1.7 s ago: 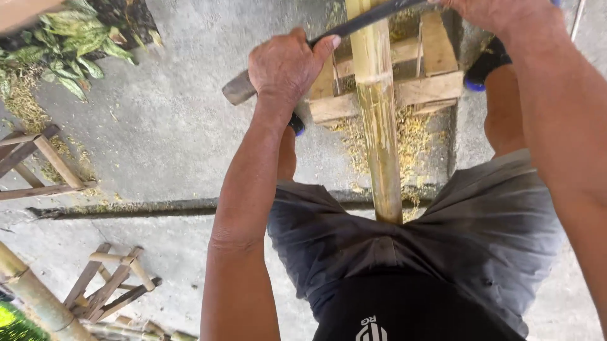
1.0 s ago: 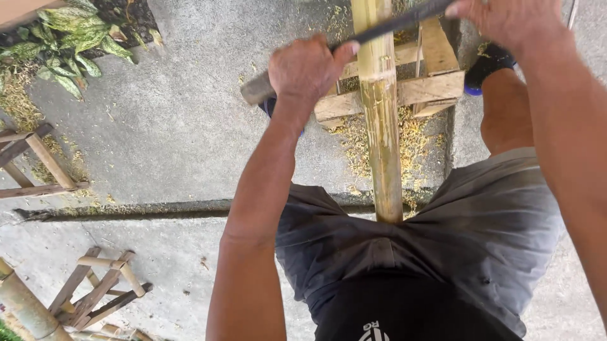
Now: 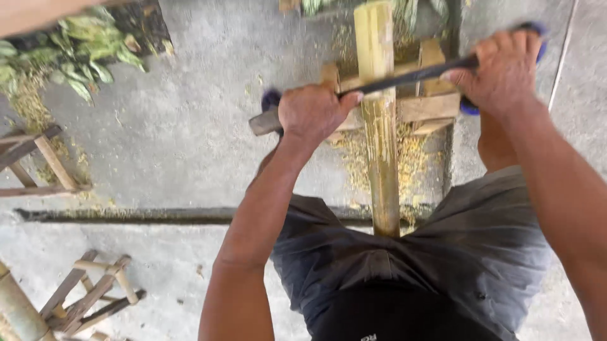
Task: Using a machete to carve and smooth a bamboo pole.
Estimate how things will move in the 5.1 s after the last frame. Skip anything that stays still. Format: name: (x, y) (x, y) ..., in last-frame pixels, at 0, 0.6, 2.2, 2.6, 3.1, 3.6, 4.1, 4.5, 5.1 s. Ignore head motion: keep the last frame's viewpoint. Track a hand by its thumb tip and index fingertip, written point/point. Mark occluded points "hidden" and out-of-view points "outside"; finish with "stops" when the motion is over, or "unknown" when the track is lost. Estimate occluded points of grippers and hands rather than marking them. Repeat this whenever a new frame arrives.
machete with wooden handle: (394, 81) (395, 83) (384, 45) (387, 59) (385, 62) (389, 81) (391, 86) (386, 81) (386, 50)
left hand: (362, 94)/(330, 92) (360, 98)/(329, 92) (343, 69)/(320, 81) (336, 78)/(317, 90) (338, 84)/(317, 90) (337, 97)/(318, 101) (338, 95)/(316, 95) (334, 92)/(313, 92) (335, 72)/(316, 76)

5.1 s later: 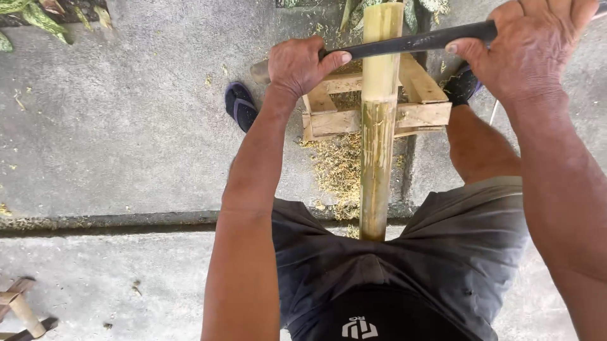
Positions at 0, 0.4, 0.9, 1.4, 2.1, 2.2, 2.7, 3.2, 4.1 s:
machete with wooden handle: (403, 45) (405, 68) (399, 63) (399, 41) (402, 74) (399, 67) (398, 24) (402, 33) (399, 81)
left hand: (348, 64)/(317, 64) (344, 77)/(316, 76) (345, 74)/(313, 79) (352, 71)/(322, 65) (353, 85)/(318, 89) (357, 83)/(324, 76) (351, 48)/(312, 60) (356, 55)/(316, 65) (367, 93)/(326, 100)
right hand: (465, 70)/(507, 60) (455, 95)/(497, 95) (455, 77)/(489, 75) (450, 53)/(478, 43) (454, 76)/(482, 61) (455, 72)/(482, 62) (453, 21)/(481, 12) (460, 32)/(486, 22) (445, 85)/(464, 66)

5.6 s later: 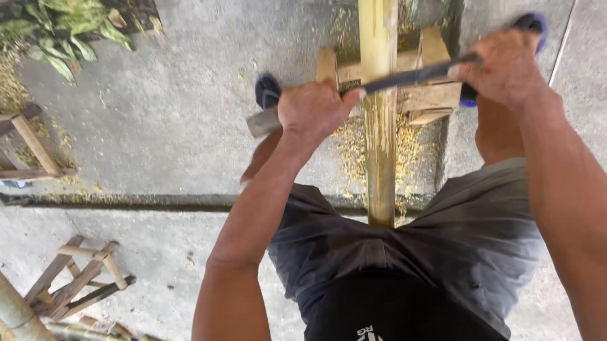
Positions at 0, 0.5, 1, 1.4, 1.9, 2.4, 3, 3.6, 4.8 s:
machete with wooden handle: (396, 81) (394, 72) (391, 73) (398, 54) (372, 77) (299, 166) (318, 167) (355, 51) outside
left hand: (363, 85)/(328, 98) (354, 81)/(321, 85) (344, 84)/(315, 85) (342, 77)/(317, 73) (332, 132)/(319, 147) (329, 209)/(321, 205) (328, 201)/(329, 201) (315, 103)/(292, 106) outside/(293, 18)
right hand: (456, 67)/(468, 58) (459, 70)/(485, 62) (458, 68)/(488, 53) (449, 59)/(484, 53) (417, 75)/(456, 29) (357, 164)/(357, 134) (405, 184)/(407, 174) (413, 12)/outside outside

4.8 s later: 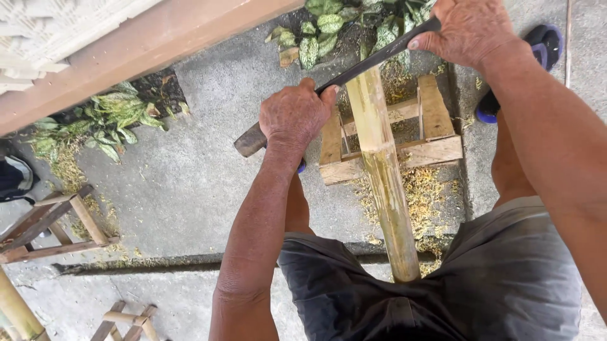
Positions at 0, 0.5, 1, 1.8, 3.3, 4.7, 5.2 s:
machete with wooden handle: (372, 62) (379, 87) (376, 74) (379, 71) (391, 122) (368, 56) (372, 57)
left hand: (333, 86)/(308, 100) (339, 108)/(315, 119) (336, 91)/(312, 108) (342, 94)/(317, 108) (350, 145)/(324, 149) (334, 80)/(310, 95) (336, 80)/(312, 97)
right hand: (409, 46)/(444, 21) (419, 75)/(452, 60) (421, 57)/(449, 30) (425, 61)/(454, 38) (431, 114)/(453, 93) unknown

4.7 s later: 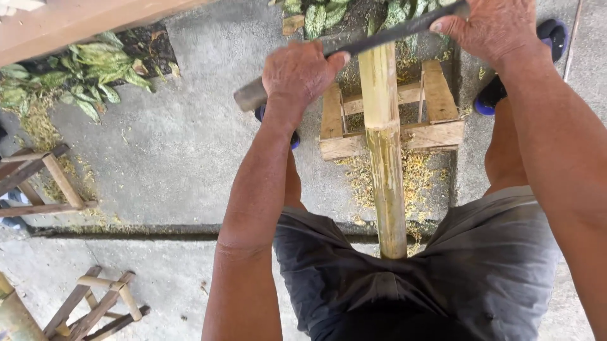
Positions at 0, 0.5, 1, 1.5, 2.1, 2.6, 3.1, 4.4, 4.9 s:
machete with wooden handle: (381, 38) (384, 40) (385, 49) (395, 102) (383, 72) (374, 30) (372, 30) (372, 37) (374, 52)
left hand: (345, 59)/(317, 74) (347, 60)/(319, 76) (349, 69)/(320, 85) (357, 123)/(331, 136) (339, 96)/(317, 107) (331, 54)/(307, 66) (332, 50)/(308, 64) (327, 59)/(304, 70) (331, 72)/(308, 82)

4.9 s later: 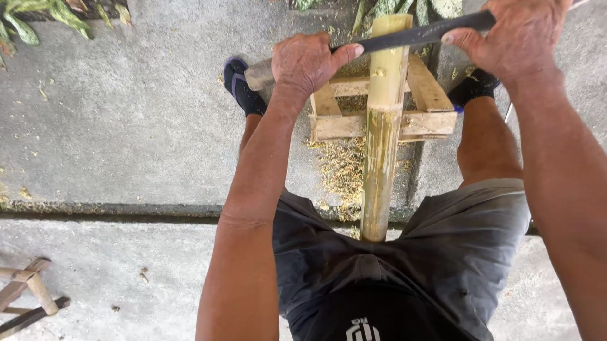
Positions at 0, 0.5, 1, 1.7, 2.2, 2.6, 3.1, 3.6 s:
machete with wooden handle: (400, 39) (403, 42) (402, 21) (405, 28) (405, 25) (408, 36) (404, 63) (393, 92)
left hand: (361, 53)/(323, 61) (352, 58)/(317, 71) (352, 44)/(324, 60) (349, 48)/(325, 63) (353, 49)/(325, 61) (353, 57)/(327, 72) (351, 77)/(320, 84) (347, 99)/(314, 106)
right hand: (463, 49)/(494, 30) (453, 46)/(491, 41) (454, 16)/outside (461, 33)/(510, 23) (461, 28)/(514, 17) (458, 39)/(507, 25) (451, 74)/(486, 54) (442, 101)/(479, 102)

